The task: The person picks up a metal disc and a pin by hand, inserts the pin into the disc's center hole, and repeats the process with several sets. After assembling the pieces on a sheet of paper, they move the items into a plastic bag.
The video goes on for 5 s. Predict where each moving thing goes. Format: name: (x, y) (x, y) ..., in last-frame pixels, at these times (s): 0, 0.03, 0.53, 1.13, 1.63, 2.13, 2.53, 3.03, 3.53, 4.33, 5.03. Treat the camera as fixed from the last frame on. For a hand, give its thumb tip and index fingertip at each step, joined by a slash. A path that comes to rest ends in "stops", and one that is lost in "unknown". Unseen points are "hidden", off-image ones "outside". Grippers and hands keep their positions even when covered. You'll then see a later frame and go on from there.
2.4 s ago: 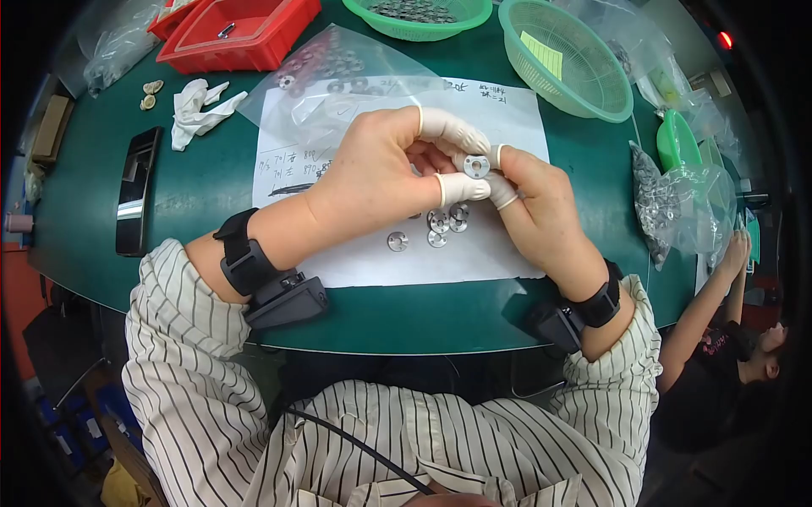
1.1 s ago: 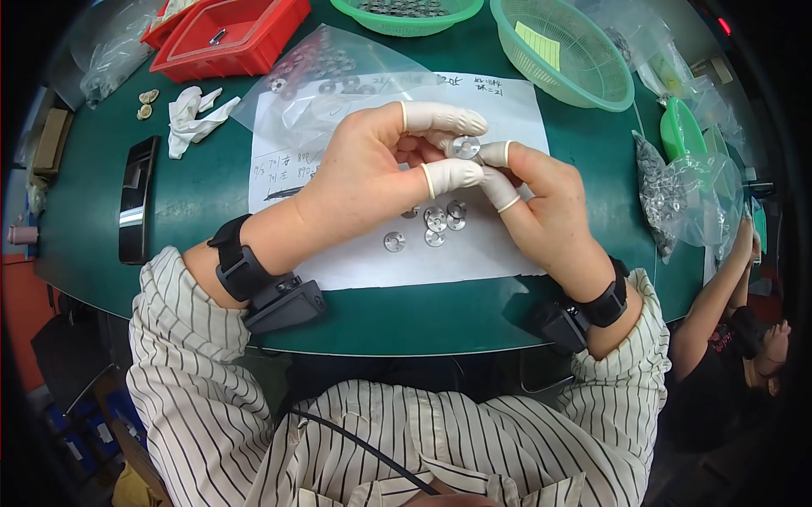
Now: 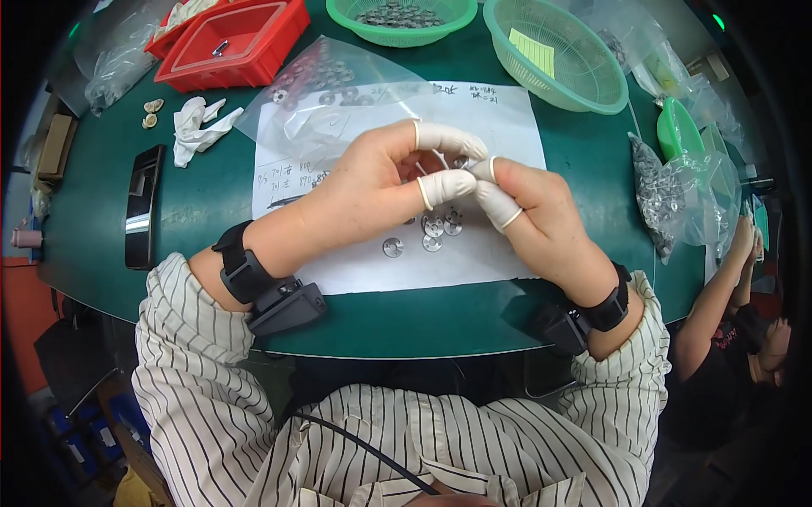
round metal disc: (467, 165) (466, 164) (463, 170) (459, 178) hidden hidden hidden hidden (498, 152) (487, 148) (487, 148)
left hand: (460, 188)/(474, 157) (461, 187)/(475, 157) (450, 181)/(464, 164) (446, 185)/(462, 165) (448, 183)/(434, 177) (447, 173)/(443, 171) (440, 176)/(418, 189) (450, 171)/(432, 192) (466, 197)/(478, 182) (444, 205)/(461, 189) (435, 203)/(444, 189)
right hand: (479, 191)/(465, 179) (479, 190)/(465, 178) (472, 196)/(458, 200) (475, 196)/(447, 192) (461, 195)/(468, 198) (464, 190)/(472, 186) (458, 205)/(470, 195) (475, 192)/(482, 178) (525, 144)/(531, 144) (489, 179)/(488, 165) (481, 172)/(489, 164)

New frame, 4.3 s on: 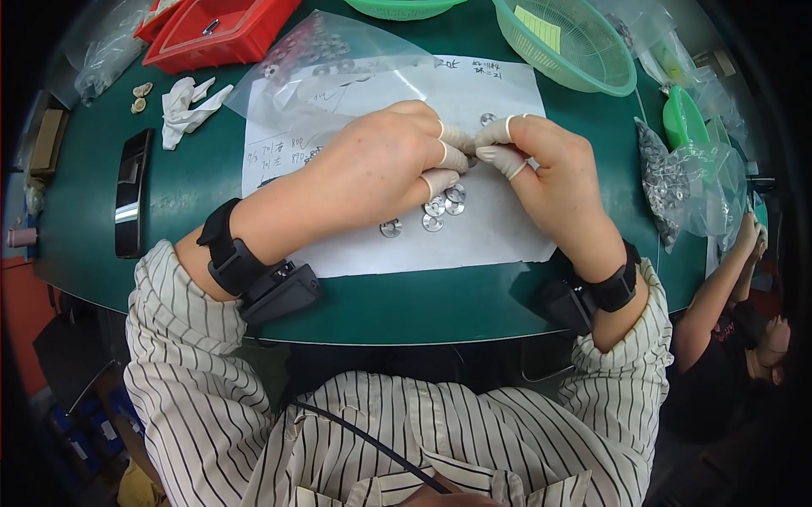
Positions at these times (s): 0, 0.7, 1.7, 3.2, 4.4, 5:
left hand: (442, 178)/(460, 162) (432, 176)/(442, 162) (425, 188)/(424, 185) (434, 193)/(426, 189) (451, 160)/(446, 143) (445, 164)/(444, 152)
right hand: (490, 152)/(489, 137) (481, 144)/(490, 136) (479, 138)/(491, 137) (476, 135)/(489, 136) (484, 126)/(488, 125) (485, 129)/(489, 127)

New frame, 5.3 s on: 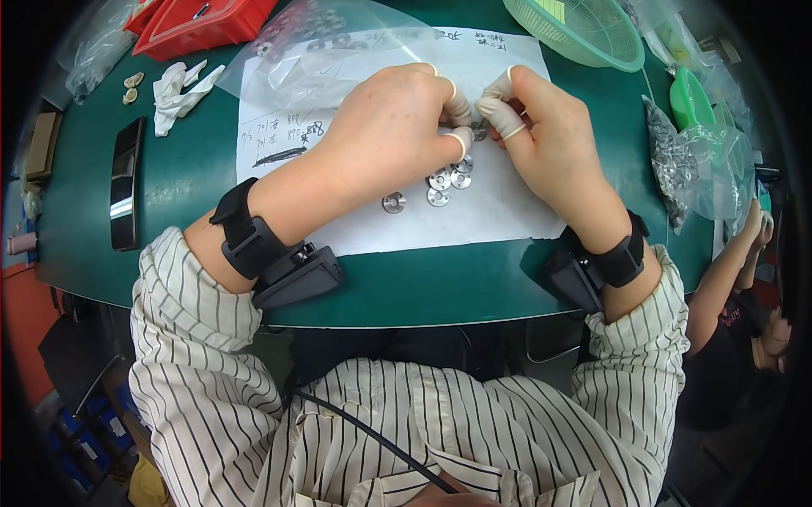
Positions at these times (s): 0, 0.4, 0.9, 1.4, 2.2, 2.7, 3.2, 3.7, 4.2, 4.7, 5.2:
right hand: (487, 102)/(496, 99) (495, 102)/(502, 101) (505, 99)/(508, 99) (493, 109)/(499, 106) (481, 111)/(496, 104) (495, 115)/(494, 100) (493, 115)/(496, 102) (486, 111)/(499, 105) (478, 107)/(492, 100) (493, 107)/(499, 100) unknown

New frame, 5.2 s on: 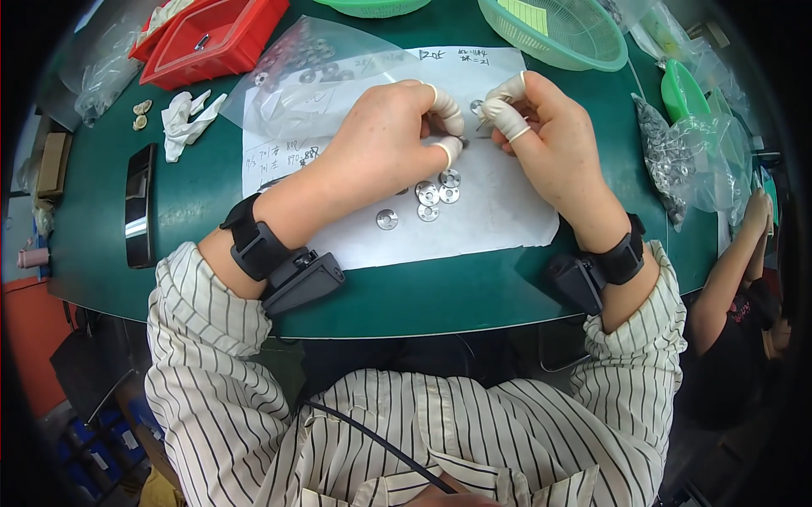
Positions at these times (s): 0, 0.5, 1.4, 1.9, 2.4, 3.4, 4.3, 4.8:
round metal disc: (462, 142) (457, 141) (458, 140) (471, 114) (479, 117) (466, 99) (470, 146) (471, 134)
thin metal pin: (474, 136) (472, 133) (481, 125) (485, 120) hidden hidden hidden (494, 128)
left hand: (448, 145)/(449, 132) (439, 143)/(446, 128) (438, 140)/(442, 129) (453, 120)/(458, 109) (458, 108)/(479, 98) (451, 90)/(477, 84) (435, 150)/(455, 136) (468, 147)/(472, 127)

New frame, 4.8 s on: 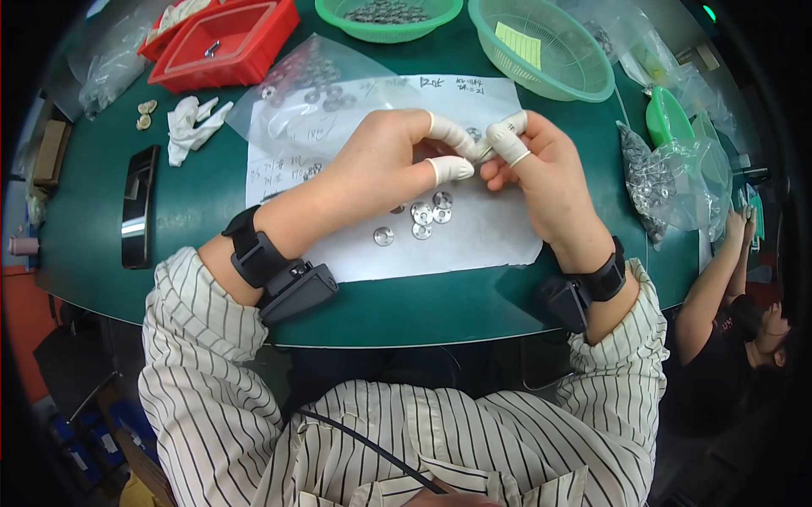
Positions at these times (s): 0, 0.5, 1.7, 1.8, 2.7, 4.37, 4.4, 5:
thin metal pin: (485, 153) (472, 148) (469, 144) (466, 142) (439, 124) hidden hidden hidden
left hand: (460, 170)/(464, 152) (457, 155)/(474, 129) (460, 149)/(460, 119) (454, 154)/(457, 125) (416, 99)/(423, 94) (422, 187)/(426, 173) stops
right hand: (492, 130)/(492, 140) (480, 168)/(461, 178) (472, 171)/(454, 166) (466, 168)/(446, 160) (452, 146)/(448, 133) (454, 174)/(458, 171) stops

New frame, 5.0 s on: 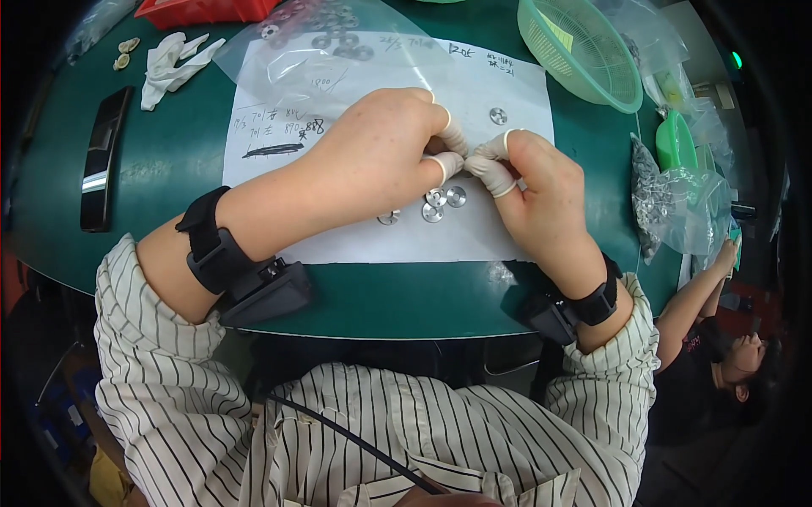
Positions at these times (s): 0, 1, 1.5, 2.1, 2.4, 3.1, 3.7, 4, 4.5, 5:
thin metal pin: hidden hidden (479, 163) hidden hidden hidden (495, 150) (498, 143) (476, 163) hidden
left hand: (443, 164)/(453, 148) (446, 169)/(452, 152) (450, 173)/(446, 162) (452, 178)/(437, 163) (456, 175)/(445, 155) (447, 149)/(452, 140) (461, 164)/(459, 148) (460, 166)/(458, 147) (442, 162)/(453, 148) (449, 163)/(454, 150)
right hand: (478, 160)/(492, 156) (480, 158)/(491, 155) (490, 143)/(494, 144) (473, 157)/(482, 153) (472, 149)/(482, 147) (478, 154)/(482, 152) (502, 142)/(503, 141) (514, 124)/(513, 123) (487, 149)/(492, 144) (480, 158)/(491, 150)

